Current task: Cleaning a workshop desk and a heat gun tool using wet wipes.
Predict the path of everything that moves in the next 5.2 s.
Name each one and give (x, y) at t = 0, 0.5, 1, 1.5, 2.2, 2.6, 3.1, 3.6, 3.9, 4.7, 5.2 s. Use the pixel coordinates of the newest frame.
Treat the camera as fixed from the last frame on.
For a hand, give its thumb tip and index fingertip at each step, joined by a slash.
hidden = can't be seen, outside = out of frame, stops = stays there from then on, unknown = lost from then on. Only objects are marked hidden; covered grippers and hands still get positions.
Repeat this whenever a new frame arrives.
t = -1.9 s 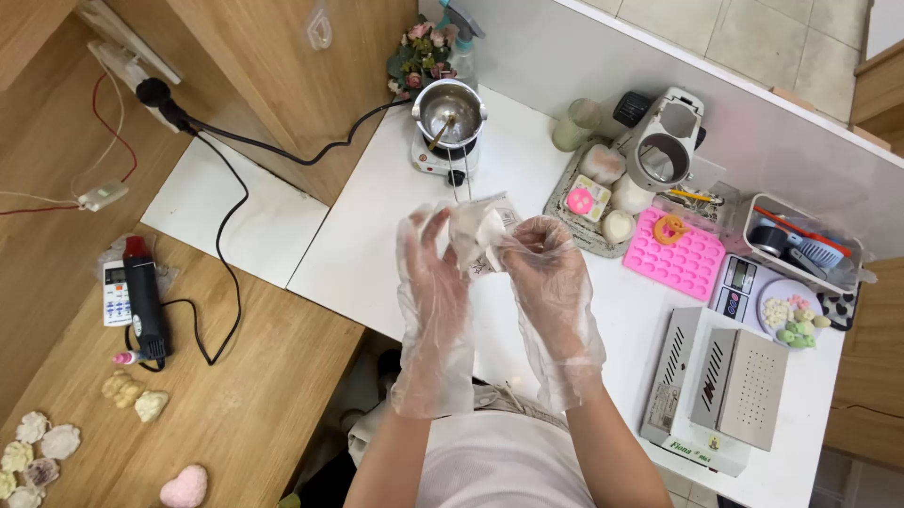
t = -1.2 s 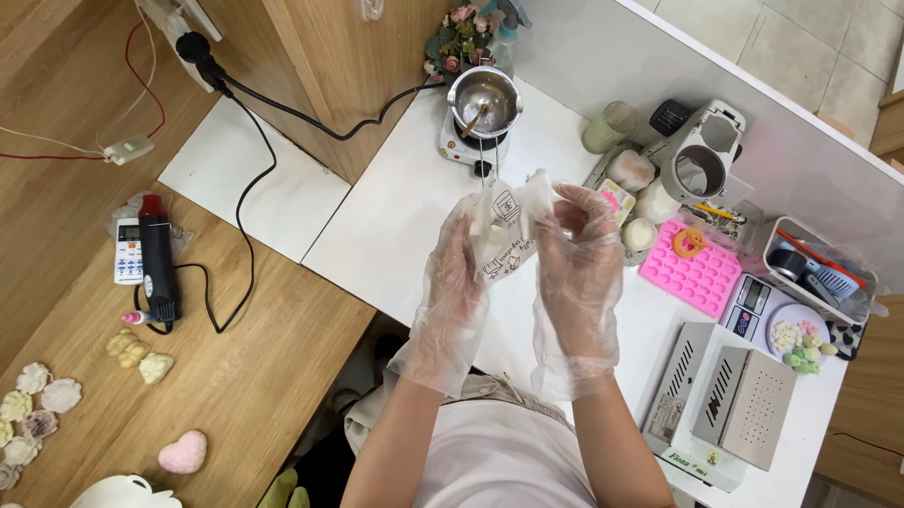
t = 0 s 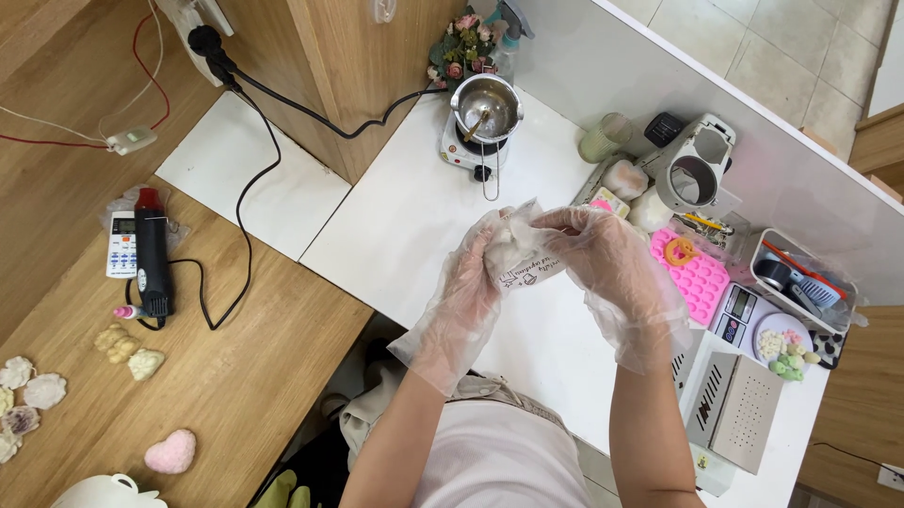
small printed plastic bag of white pieces: (520, 251) (510, 248) (496, 241) (457, 233) (521, 284) (559, 293) (492, 256) (387, 261) (342, 276) (218, 148) hidden
left hand: (487, 226)/(504, 214) (480, 213)/(503, 209) (472, 218)/(485, 201) (454, 228)/(457, 215) (501, 276)/(505, 250) (534, 276)/(531, 267) (481, 252)/(475, 252) (371, 235)/(379, 231) (331, 284)/(341, 256) (196, 164)/(194, 165) (241, 127)/(228, 119)
right hand: (547, 241)/(541, 223) (516, 225)/(513, 222) (519, 227)/(515, 215) (519, 235)/(525, 234) (547, 273)/(548, 273) (568, 279)/(565, 283) (494, 265)/(501, 269) (408, 249)/(417, 253) (364, 270)/(372, 263) (421, 217)/(434, 220) (496, 245)/(507, 247)

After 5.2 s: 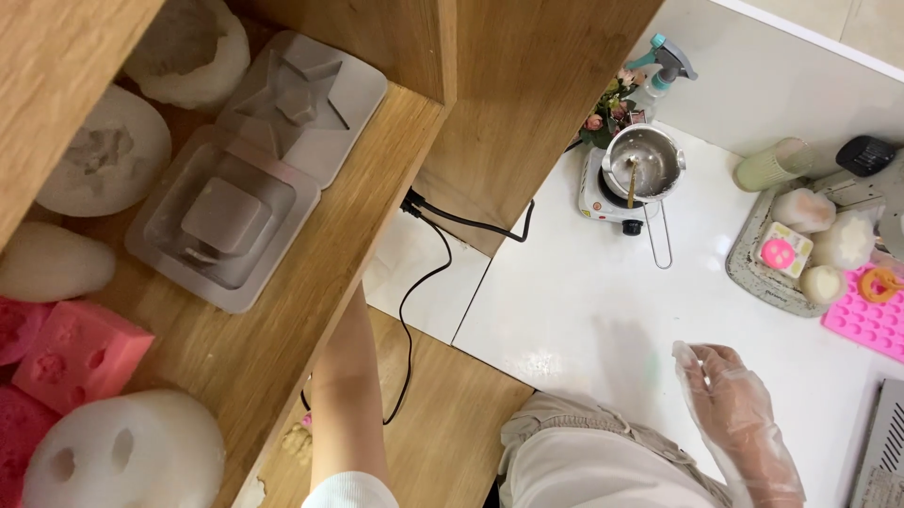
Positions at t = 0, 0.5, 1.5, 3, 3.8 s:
left hand: (360, 224)/(346, 216) (354, 231)/(335, 216) outside outside outside
right hand: (683, 358)/(685, 350) (681, 354)/(685, 348) outside outside outside

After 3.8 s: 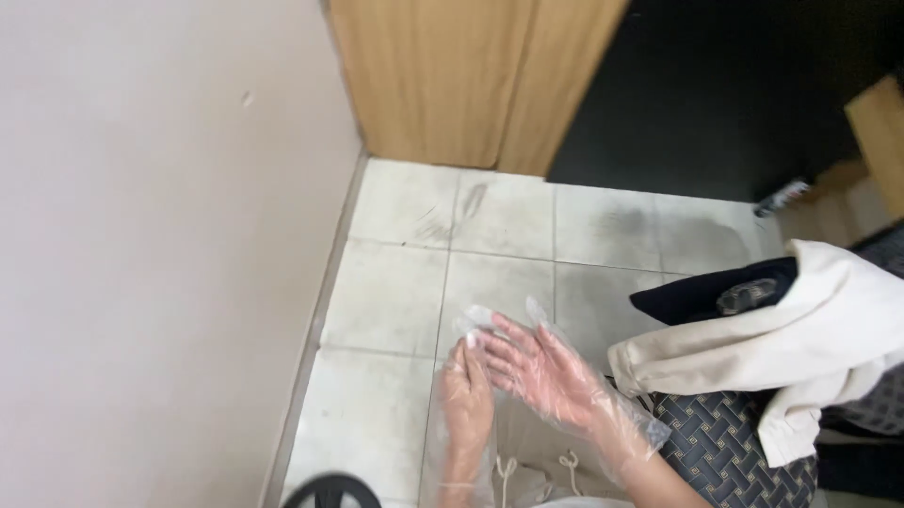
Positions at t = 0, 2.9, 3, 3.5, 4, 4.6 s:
clear disposable plastic glove: hidden hidden (815, 290) outside outside outside
right hand: (544, 323)/(494, 320) outside outside outside outside outside

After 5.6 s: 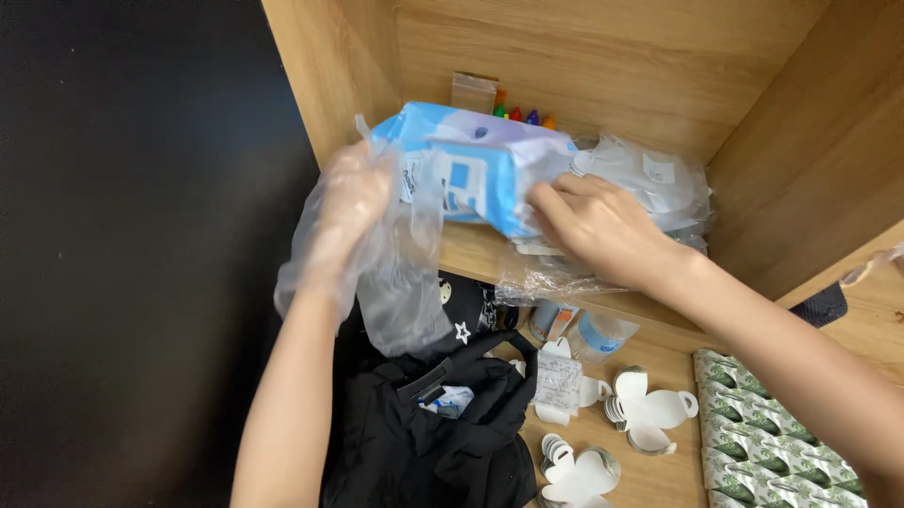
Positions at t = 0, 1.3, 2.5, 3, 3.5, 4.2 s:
blue wipes pack with cat print: (473, 167) (462, 156) (438, 158) (438, 158) (430, 168) (446, 174)
clear disposable plastic glove: (403, 275) (483, 335) (440, 427) (498, 333) (504, 309) (498, 312)
left hand: (388, 155)/(384, 150) (448, 237)/(451, 236) (399, 314)/(402, 304) (490, 288)/(481, 237) (492, 274)/(483, 237) (494, 265)/(479, 236)
right hand: (537, 222)/(541, 204) (482, 234)/(462, 223) (509, 218)/(496, 206) (491, 213)/(485, 204) (480, 186)/(483, 180) (493, 176)/(492, 173)

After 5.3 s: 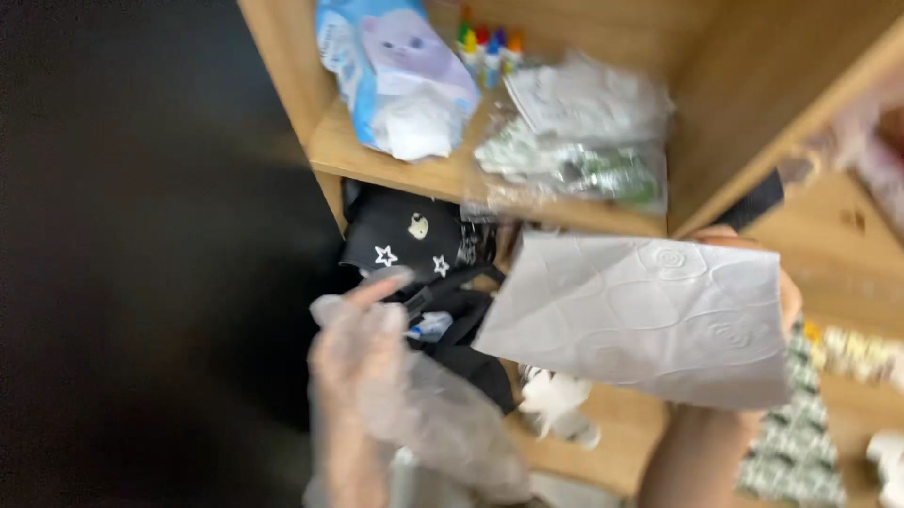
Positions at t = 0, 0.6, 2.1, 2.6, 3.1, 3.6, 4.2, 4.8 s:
white wipe sheet: (643, 317) outside hidden hidden hidden outside outside outside
clear disposable plastic glove: (445, 423) outside hidden hidden hidden outside outside outside
left hand: (398, 306)/(401, 282) outside unknown
right hand: (713, 276)/(717, 267) outside unknown

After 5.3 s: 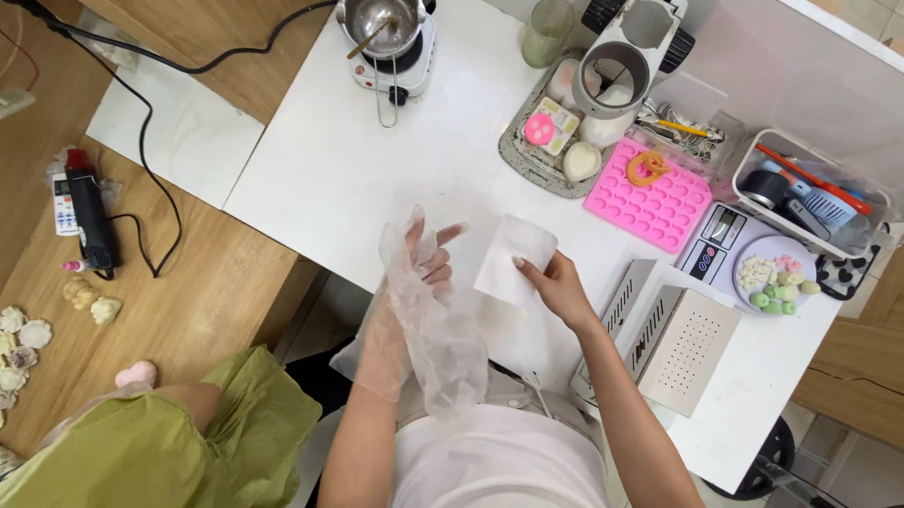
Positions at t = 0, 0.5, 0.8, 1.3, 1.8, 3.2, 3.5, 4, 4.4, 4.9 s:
white wipe sheet: (514, 261) (509, 229) (499, 171) (667, 147) hidden (657, 229) (651, 271) (646, 301) (624, 318) (596, 347)
clear disposable plastic glove: (441, 332) (485, 313) (485, 246) (642, 190) hidden (796, 189) (766, 208) (754, 230) (747, 265) hidden
left hand: (420, 216)/(461, 233) (482, 218)/(490, 225) (473, 164)/(483, 164) (629, 94)/(613, 120) (714, 162)/(681, 184) (669, 217)/(673, 217) (691, 257)/(667, 250) (679, 286)/(658, 275) (653, 302)/(640, 292) (615, 330)/(606, 321)
right hand: (521, 263)/(517, 248) (530, 239)/(532, 227) (538, 302)/(532, 292) (637, 240)/(656, 204) (745, 277)/(730, 227) (810, 275)/(824, 207) (789, 271)/(798, 205) (765, 266)/(763, 225) (809, 297)/(822, 224) (841, 290)/(831, 189)

